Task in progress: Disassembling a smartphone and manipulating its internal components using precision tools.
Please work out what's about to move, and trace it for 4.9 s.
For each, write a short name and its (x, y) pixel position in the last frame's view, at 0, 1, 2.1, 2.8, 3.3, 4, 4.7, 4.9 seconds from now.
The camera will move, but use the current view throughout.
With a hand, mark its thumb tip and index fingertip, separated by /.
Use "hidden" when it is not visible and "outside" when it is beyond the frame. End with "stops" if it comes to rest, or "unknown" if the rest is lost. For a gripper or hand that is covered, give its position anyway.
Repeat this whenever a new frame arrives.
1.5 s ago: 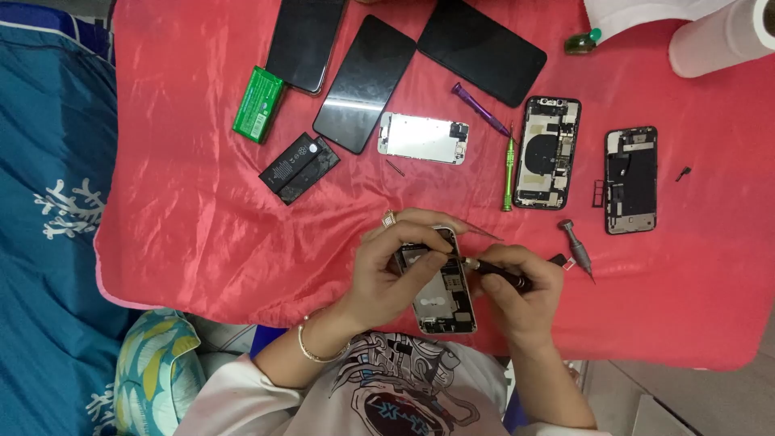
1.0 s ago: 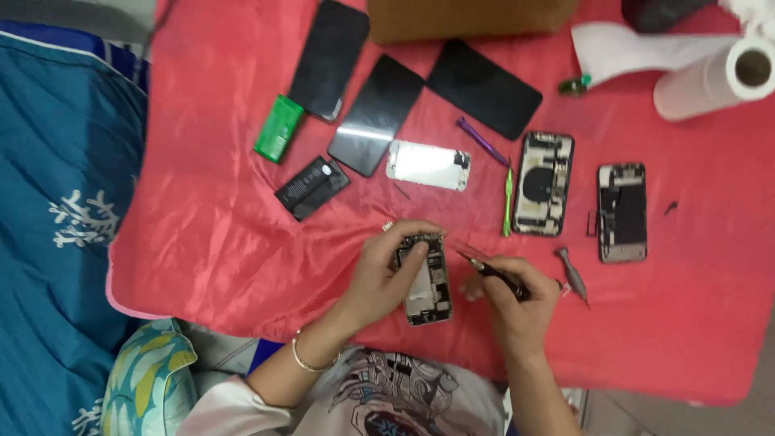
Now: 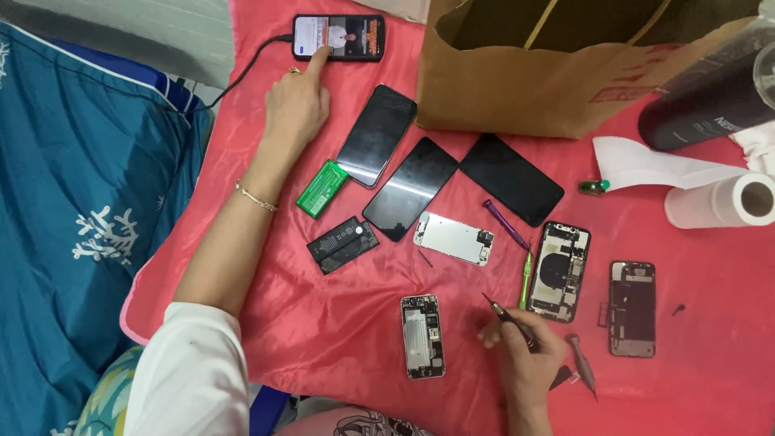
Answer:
opened small silver smartphone chassis: (423, 335) (423, 335) (431, 338) (431, 349) (401, 344) (416, 375) (439, 400) outside
black precision screwdriver with silver collar: (510, 322) (502, 330) (474, 349) (473, 360) (472, 370) (459, 386) (491, 424) outside
left hand: (315, 85)/(323, 46) (353, 179)/(353, 167) (415, 311)/(416, 300) (417, 322)/(428, 301) (379, 324)/(380, 306) (402, 355)/(395, 335) (443, 384)/(442, 353) (444, 427)/(448, 396)
right hand: (505, 321)/(502, 311) (494, 328)/(492, 323) (463, 344)/(469, 338) (463, 355)/(465, 348) (461, 366)/(461, 357) (450, 385)/(453, 373) (480, 420)/(482, 407) outside

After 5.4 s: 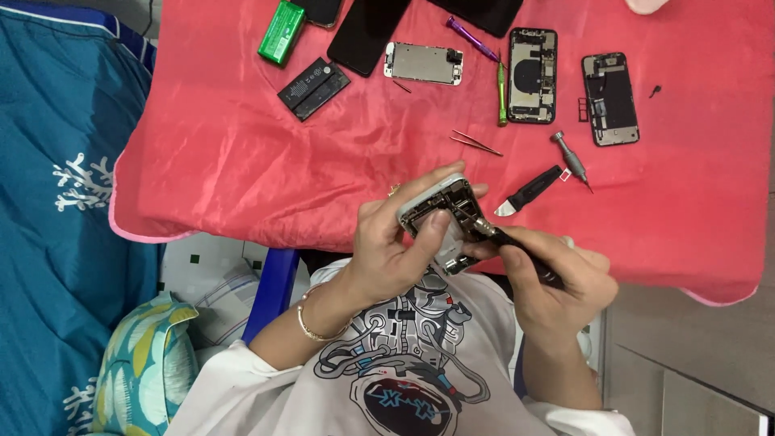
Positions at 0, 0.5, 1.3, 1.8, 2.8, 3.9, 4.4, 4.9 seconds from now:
left hand: (450, 215)/(460, 166) (448, 211)/(458, 167) (449, 214)/(462, 173) (450, 215)/(461, 169) (448, 215)/(460, 167) (444, 200)/(454, 185) (445, 203)/(455, 197) (448, 204)/(454, 202)
right hand: (502, 247)/(493, 237) (511, 241)/(494, 240) (506, 233)/(490, 243) (510, 233)/(493, 240) (503, 231)/(483, 241) (500, 237)/(504, 222) (495, 242)/(506, 227) (504, 244)/(517, 230)

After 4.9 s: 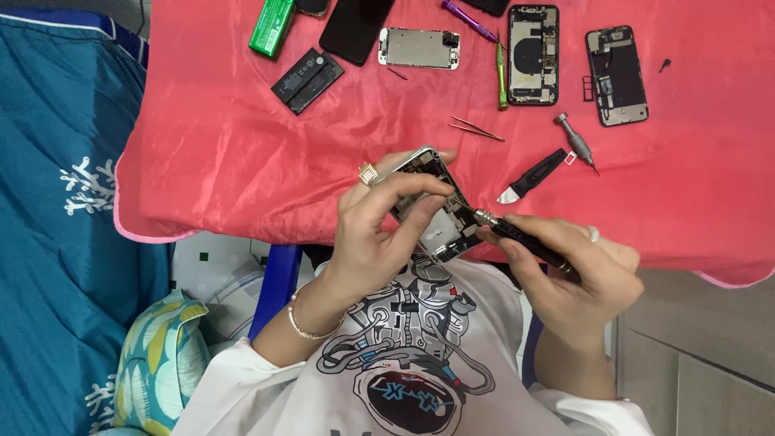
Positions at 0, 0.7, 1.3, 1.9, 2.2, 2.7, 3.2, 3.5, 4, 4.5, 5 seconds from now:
opened small silver smartphone chassis: (437, 207) (439, 210) (436, 210) (436, 216) (434, 219) (435, 235) (435, 239) (435, 242) (430, 238) (422, 224) (425, 224)
left hand: (440, 194)/(447, 192) (447, 200)/(450, 197) (448, 202)/(453, 195) (450, 203)/(458, 196) (452, 205)/(457, 197) (450, 216)/(452, 212) (453, 220)/(455, 216) (452, 225)/(453, 217) (455, 227)/(453, 216) (443, 205)/(401, 142) (440, 198)/(450, 158)

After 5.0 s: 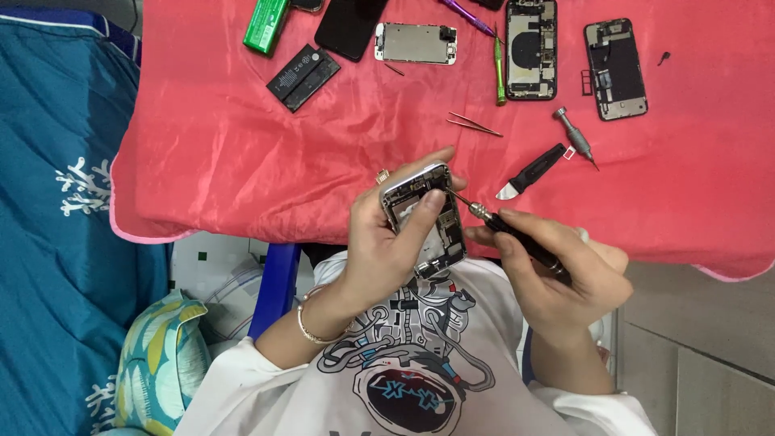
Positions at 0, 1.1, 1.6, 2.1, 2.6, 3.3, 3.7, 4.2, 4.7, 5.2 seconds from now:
opened small silver smartphone chassis: (424, 219) (426, 236) (428, 231) (430, 229) (430, 227) (439, 223) stops
black precision screwdriver with silver collar: (511, 235) (523, 246) (499, 250) stops
left hand: (439, 193)/(448, 152) (441, 209)/(457, 169) (447, 214)/(458, 169) (454, 220)/(462, 170) (458, 220)/(462, 170) (470, 224)/(475, 170) (471, 223)/(474, 171) (473, 223)/(477, 171) (473, 227)/(477, 172) (475, 232)/(480, 174)
right hand: (498, 223)/(507, 213) (519, 236)/(528, 224) (502, 246)/(508, 234) (498, 243)/(504, 230) (498, 242)/(504, 229) (505, 243)/(507, 231) (499, 241)/(506, 229) (493, 246)/(505, 227) stops

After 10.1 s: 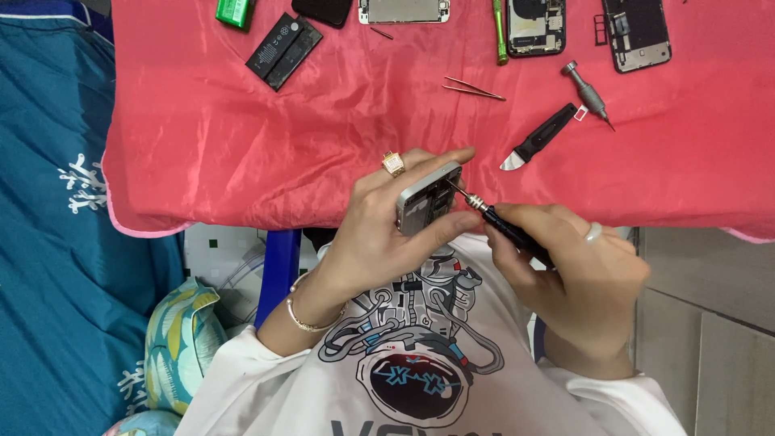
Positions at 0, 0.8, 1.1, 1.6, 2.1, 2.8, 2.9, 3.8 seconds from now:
opened small silver smartphone chassis: (429, 201) (424, 201) (420, 202) (418, 207) (419, 208) (421, 205) (421, 204) (422, 238)
black precision screwdriver with silver collar: (501, 225) (499, 212) (497, 209) (507, 212) (507, 214) (504, 210) (501, 208) (516, 232)
left hand: (476, 219)/(470, 152) (474, 223)/(462, 148) (473, 225)/(457, 141) (469, 227)/(448, 143) (470, 227)/(446, 144) (471, 230)/(444, 142) (469, 223)/(444, 142) (400, 194)/(464, 157)
right hand: (494, 214)/(503, 205) (495, 210)/(507, 203) (482, 207)/(503, 197) (480, 209)/(501, 201) (478, 207)/(502, 200) (482, 202)/(494, 195) (473, 208)/(493, 188) (501, 226)/(518, 214)

